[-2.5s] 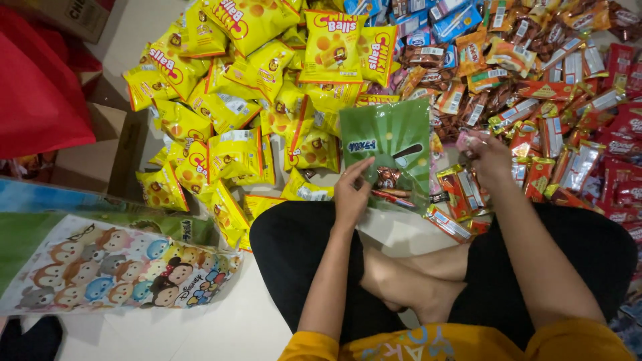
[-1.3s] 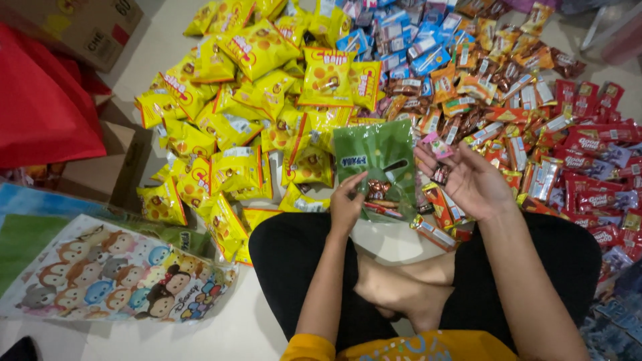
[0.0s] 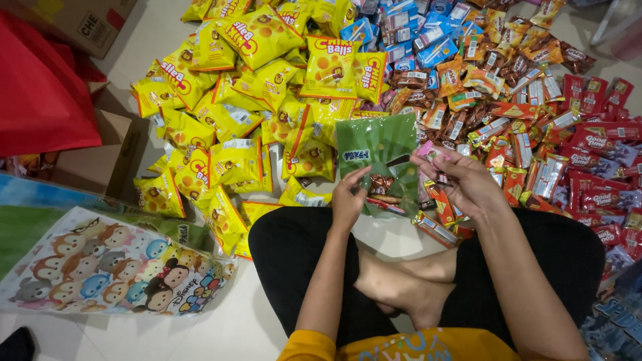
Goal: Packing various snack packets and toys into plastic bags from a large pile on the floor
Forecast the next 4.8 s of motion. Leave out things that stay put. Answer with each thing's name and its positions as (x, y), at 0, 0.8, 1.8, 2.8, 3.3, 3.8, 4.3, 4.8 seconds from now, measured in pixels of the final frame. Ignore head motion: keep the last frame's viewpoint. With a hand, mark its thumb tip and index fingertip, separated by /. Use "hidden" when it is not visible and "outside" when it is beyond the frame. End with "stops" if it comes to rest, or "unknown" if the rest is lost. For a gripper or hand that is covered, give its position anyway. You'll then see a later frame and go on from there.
green Doraemon plastic bag: (377, 163) (377, 165) (377, 164) (377, 166) (374, 170) (376, 171) (381, 175) (386, 191)
small dark brown candy: (444, 178) hidden (448, 144) hidden hidden hidden hidden hidden
yellow Chiki Balls packet: (329, 115) (329, 115) (329, 115) (329, 115) (296, 128) (312, 139) (341, 137) (370, 141)
left hand: (363, 194)/(371, 168) (363, 193)/(370, 169) (362, 192)/(369, 168) (359, 176)/(359, 165) (259, 129)/(279, 141) (303, 138)/(299, 145) (334, 144)/(316, 136) (369, 153)/(349, 142)
right hand: (435, 162)/(424, 149) (440, 163)/(436, 166) (452, 154)/(455, 144) (397, 199)/(392, 190) (401, 200)/(393, 185) (405, 200)/(395, 184) (408, 201)/(393, 181) (408, 198)/(403, 181)

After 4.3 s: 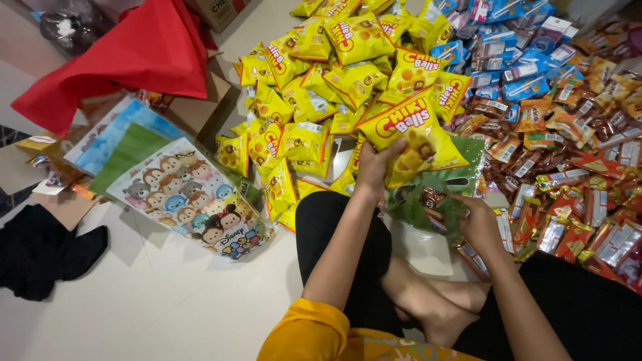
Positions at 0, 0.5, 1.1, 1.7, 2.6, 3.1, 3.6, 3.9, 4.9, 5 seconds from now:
green Doraemon plastic bag: (439, 188) (439, 205) (441, 166) (446, 173) (500, 138) (487, 75) (423, 91) (419, 106) (189, 212) (200, 218)
yellow Chiki Balls packet: (413, 138) (441, 150) (425, 189) (441, 211) hidden hidden hidden hidden hidden hidden
left hand: (410, 138)/(393, 130) (439, 157)/(421, 144) (409, 193)/(404, 174) (425, 208)/(418, 193) (452, 105)/(445, 113) unknown
right hand: (459, 219)/(450, 196) (460, 217)/(460, 199) (457, 227)/(464, 206) (462, 233)/(468, 220) outside (447, 201)/(453, 172) (445, 205)/(445, 182) (442, 213)/(444, 201) (448, 224)/(440, 210) (454, 225)/(446, 210)

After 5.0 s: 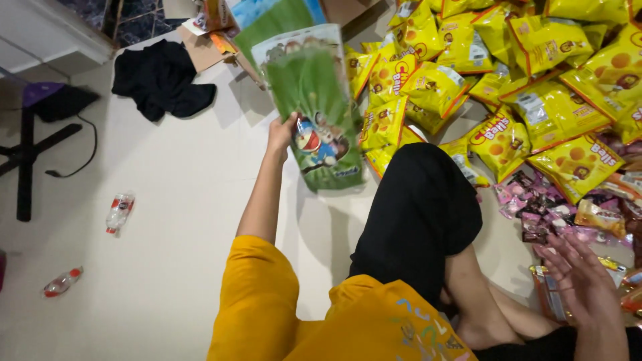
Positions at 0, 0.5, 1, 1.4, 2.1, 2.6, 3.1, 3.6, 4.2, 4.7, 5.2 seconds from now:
Spider-Man plastic bag: hidden hidden outside outside outside (622, 270) (632, 249) (574, 241) (567, 244) (570, 246) (561, 246)
left hand: (295, 113)/(299, 114) (281, 131)/(265, 124) (456, 180)/(450, 168) (500, 207)/(496, 194) (499, 213)/(505, 199) (519, 243)/(525, 177) (526, 259)/(541, 264) (512, 240)/(518, 236) (512, 235)/(523, 215) (513, 250)/(551, 220) (481, 250)/(507, 236)
right hand: (568, 254)/(565, 234) (586, 279)/(586, 259) outside outside outside (601, 322)/(599, 269) (573, 314)/(578, 277) (563, 291)/(568, 287) (552, 290)/(564, 293) (532, 288)/(556, 278) (546, 297)/(562, 293)

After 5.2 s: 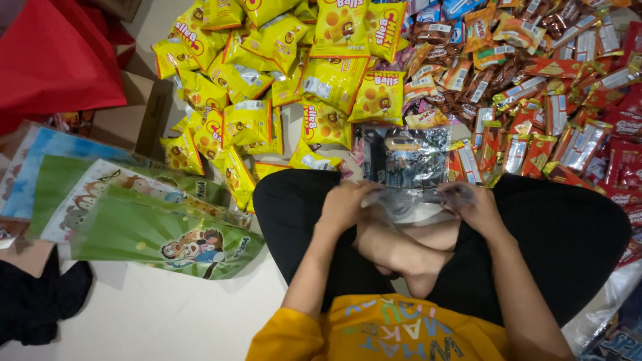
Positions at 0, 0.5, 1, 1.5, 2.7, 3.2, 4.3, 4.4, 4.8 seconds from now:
Spider-Man plastic bag: (404, 170) (453, 194) (416, 133) (411, 134) (408, 130) (407, 116) (392, 133) (394, 129) (400, 125)
blue and brown milk carton: hidden hidden hidden hidden hidden hidden (398, 86) (389, 112) (401, 163)
left hand: (371, 212)/(378, 187) (375, 174)/(393, 177) (379, 176)/(388, 167) (376, 163)/(372, 145) (373, 163)/(386, 154) (371, 162)/(391, 139) (372, 171)/(390, 151) stops
right hand: (435, 206)/(441, 195) (505, 183)/(483, 158) (457, 181)/(456, 185) (441, 186)/(451, 183) (467, 172)/(450, 147) (480, 0)/outside (414, 101)/(417, 94) (405, 128)/(402, 112) (420, 171)/(413, 152)

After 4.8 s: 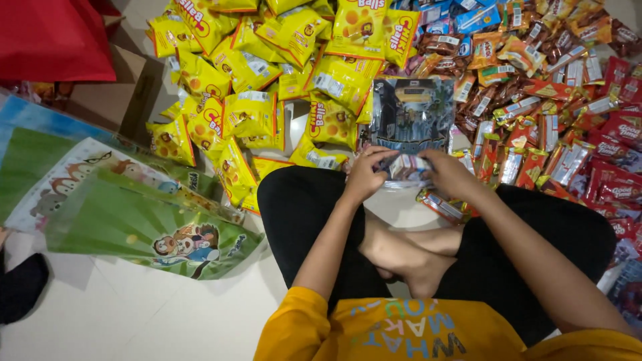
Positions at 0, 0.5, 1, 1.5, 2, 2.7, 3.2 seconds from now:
blue and brown milk carton: (408, 167) (407, 182) stops
brown chocolate snack packet: hidden hidden hidden (489, 45) (485, 61) (410, 163) hidden
right hand: (423, 177)/(418, 158) (418, 163)/(412, 154) (454, 75)/(453, 65) (491, 52)/(510, 61) (498, 62)/(497, 55) (420, 172)/(422, 160) (422, 164)/(424, 164)

